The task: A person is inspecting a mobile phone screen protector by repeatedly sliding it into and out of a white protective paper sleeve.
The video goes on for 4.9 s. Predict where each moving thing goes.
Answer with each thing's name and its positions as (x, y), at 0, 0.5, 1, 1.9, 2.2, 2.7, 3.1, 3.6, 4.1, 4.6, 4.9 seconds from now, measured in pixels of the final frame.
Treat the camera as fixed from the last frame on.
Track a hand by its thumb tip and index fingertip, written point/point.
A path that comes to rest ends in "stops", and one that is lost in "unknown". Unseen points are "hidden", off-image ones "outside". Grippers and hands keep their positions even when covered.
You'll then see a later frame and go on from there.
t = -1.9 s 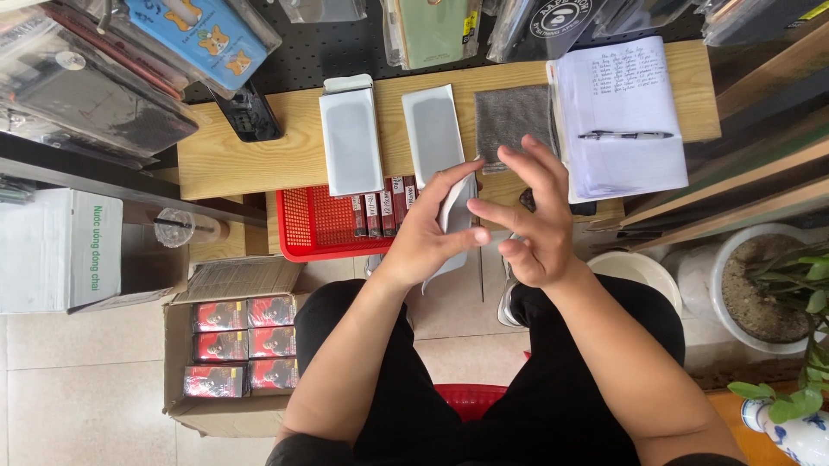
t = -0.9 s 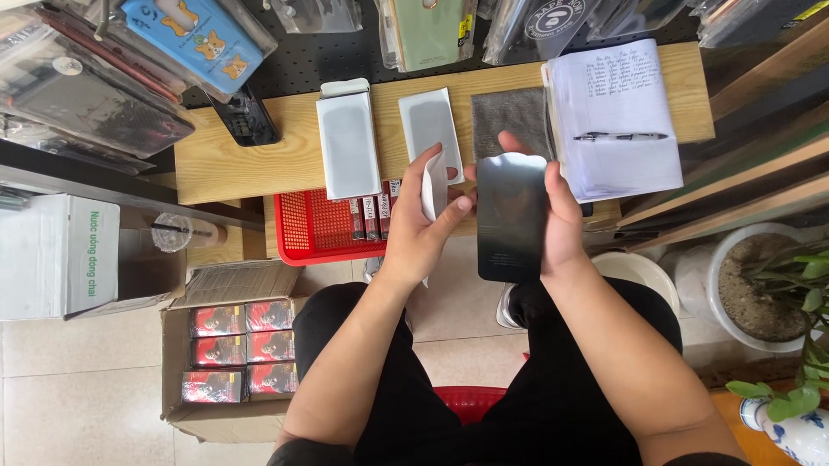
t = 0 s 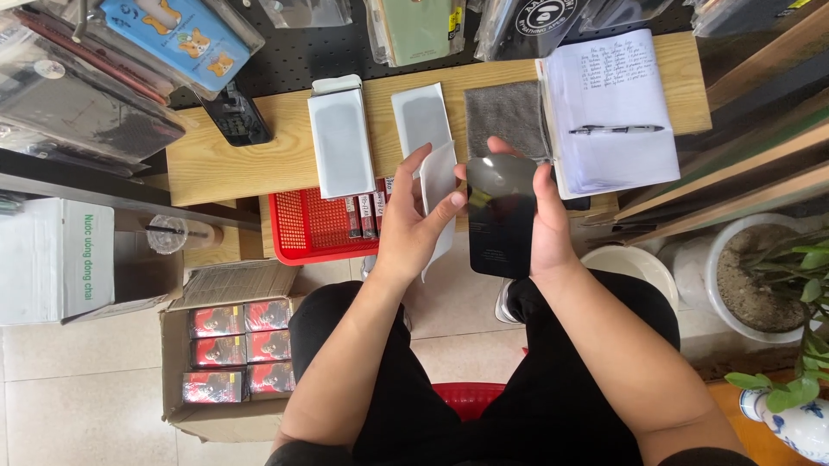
black glass screen protector: (500, 216) (494, 216) (494, 211) (441, 200) (441, 204) (442, 205) (441, 206) (440, 208) (459, 209) (514, 184) (557, 156)
white paper sleeve: (438, 201) (444, 218) (441, 214) (415, 230) (413, 233) (413, 236) (412, 237) (408, 236) (425, 209) (456, 195) (452, 193)
left hand: (462, 196)/(426, 150) (440, 182)/(455, 198) (427, 174)/(449, 194) (409, 182)/(467, 169) (408, 190)/(459, 175) (408, 190)/(463, 180) (403, 182)/(463, 174) (399, 187)/(464, 180) (443, 201)/(467, 174) (464, 195)/(471, 200) (450, 194)/(457, 189)
right hand: (547, 167)/(494, 141) (527, 171)/(488, 143) (520, 169)/(497, 135) (501, 181)/(482, 157) (486, 196)/(474, 175) (485, 196)/(472, 177) (485, 195)/(470, 174) (484, 203)/(469, 184) (492, 200)/(490, 152) (561, 156)/(557, 117) (632, 130)/(602, 106)

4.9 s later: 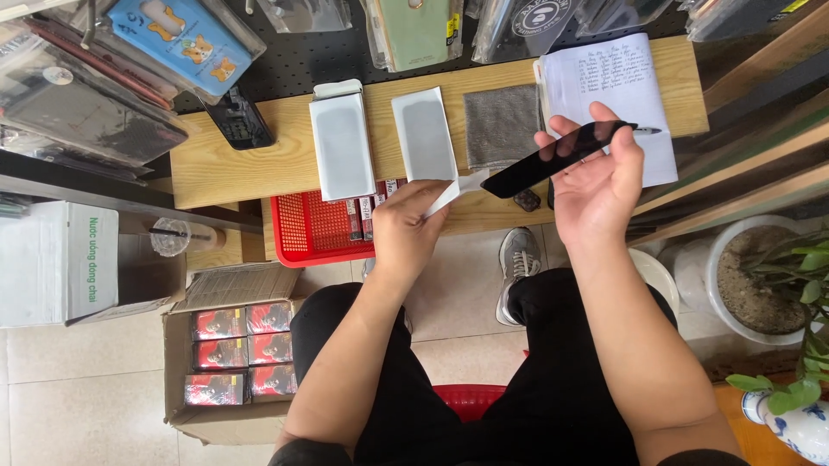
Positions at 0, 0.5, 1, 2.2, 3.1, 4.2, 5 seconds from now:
black glass screen protector: (554, 158) (485, 178) hidden hidden hidden hidden hidden
white paper sleeve: (451, 194) (451, 207) (455, 227) (461, 203) (450, 240) (401, 178) (341, 145)
left hand: (449, 196)/(456, 191) (470, 205)/(468, 199) (467, 199)/(462, 199) (446, 188)/(440, 205) (442, 187)/(444, 207) (376, 156)/(372, 147) (337, 159)/(316, 135)
right hand: (628, 132)/(598, 109) (500, 177)/(507, 134) (469, 202)/(471, 184) (444, 202)/(439, 228) (477, 181)/(473, 188) (435, 224)/(436, 235) (442, 204)/(449, 202)

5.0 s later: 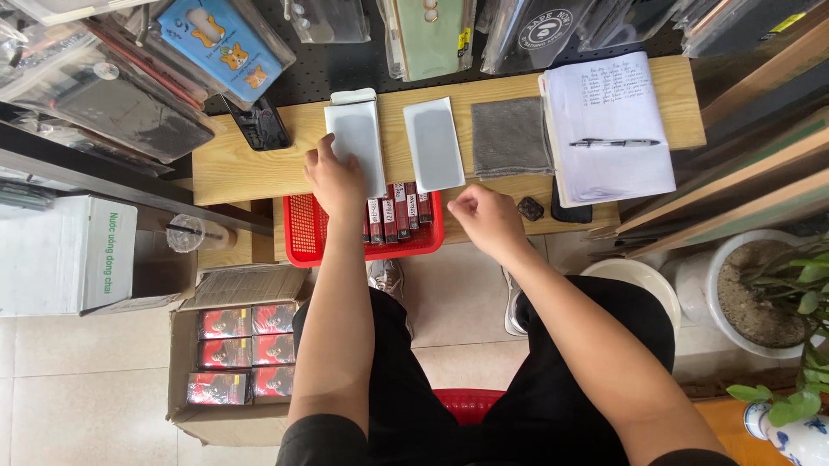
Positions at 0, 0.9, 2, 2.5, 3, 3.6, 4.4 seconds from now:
white paper sleeve: (434, 145) (433, 151) (449, 131) (443, 131) (467, 115) (462, 125) (429, 179)
right hand: (450, 206)/(456, 206) (454, 190)/(458, 205) (474, 188)/(474, 203) (473, 199)/(480, 194) (469, 199)/(474, 183) (477, 202)/(484, 184) (435, 226)/(435, 249)

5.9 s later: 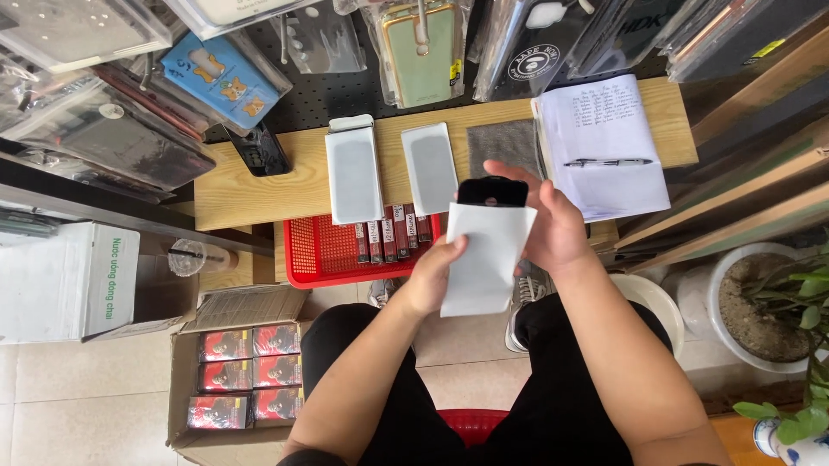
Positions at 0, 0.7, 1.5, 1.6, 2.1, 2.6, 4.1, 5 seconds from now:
white paper sleeve: (484, 259) (514, 285) (513, 298) (509, 296) (483, 320) (451, 309) (390, 253) (380, 247)
black glass screen protector: (492, 193) (526, 204) (565, 192) (550, 202) (487, 249) (459, 241) (420, 228) (406, 218)
left hand: (477, 234)/(505, 233) (522, 271)/(541, 263) (511, 299)/(550, 278) (507, 288)/(550, 263) (459, 224)/(514, 217) (423, 206)/(483, 205) (387, 199)/(434, 188) (368, 188)/(428, 179)
right hand: (546, 183)/(488, 165) (577, 181)/(517, 158) (628, 138)/(583, 112) (611, 148)/(563, 124) (520, 188)/(483, 177) (503, 215)/(482, 167) (443, 294)/(419, 236) (417, 329)/(386, 283)

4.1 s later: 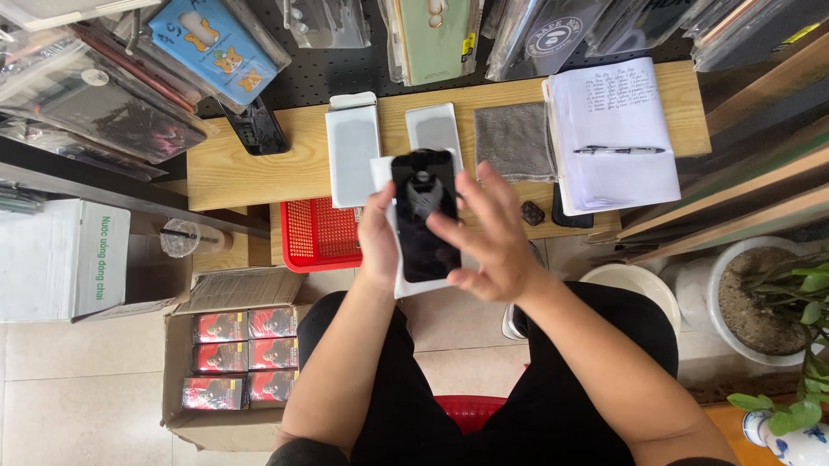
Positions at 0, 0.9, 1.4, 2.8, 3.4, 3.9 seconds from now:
white paper sleeve: (394, 239) (384, 234) (405, 237) (433, 252) (431, 250) (422, 248)
black glass screen protector: (426, 215) (412, 203) (440, 219) (462, 236) (463, 234) (457, 227)
left hand: (393, 183)/(442, 173) (372, 170)/(436, 163) (405, 184)/(456, 179) (441, 194)/(489, 193) (443, 199)/(488, 200) (424, 182)/(475, 186)
right hand: (450, 284)/(426, 224) (421, 320)/(389, 271) (447, 291)/(412, 244) (467, 258)/(440, 203) (490, 231)/(480, 167) (496, 221)/(486, 151)

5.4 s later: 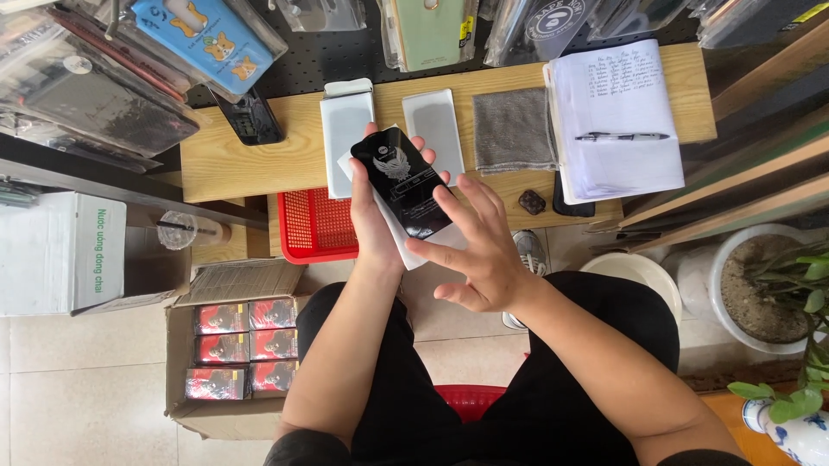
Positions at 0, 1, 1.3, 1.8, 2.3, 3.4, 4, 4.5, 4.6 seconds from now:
white paper sleeve: (394, 225) (395, 233) (397, 223) (431, 223) (453, 226) (431, 198) (435, 195) stops
black glass screen protector: (402, 183) (395, 180) (406, 183) (451, 214) (472, 230) (513, 207) (512, 214) stops
left hand: (354, 157)/(378, 123) (340, 156)/(366, 124) (359, 152)/(375, 124) (433, 177)/(442, 140) (489, 217)/(480, 159) (454, 184)/(434, 144) (459, 189)/(441, 147) stops
right hand: (437, 299)/(404, 247) (447, 284)/(424, 229) (444, 297)/(415, 246) (475, 259)/(441, 215) (503, 201)/(489, 166) (559, 151)/(503, 132) (559, 167)/(501, 143) stops

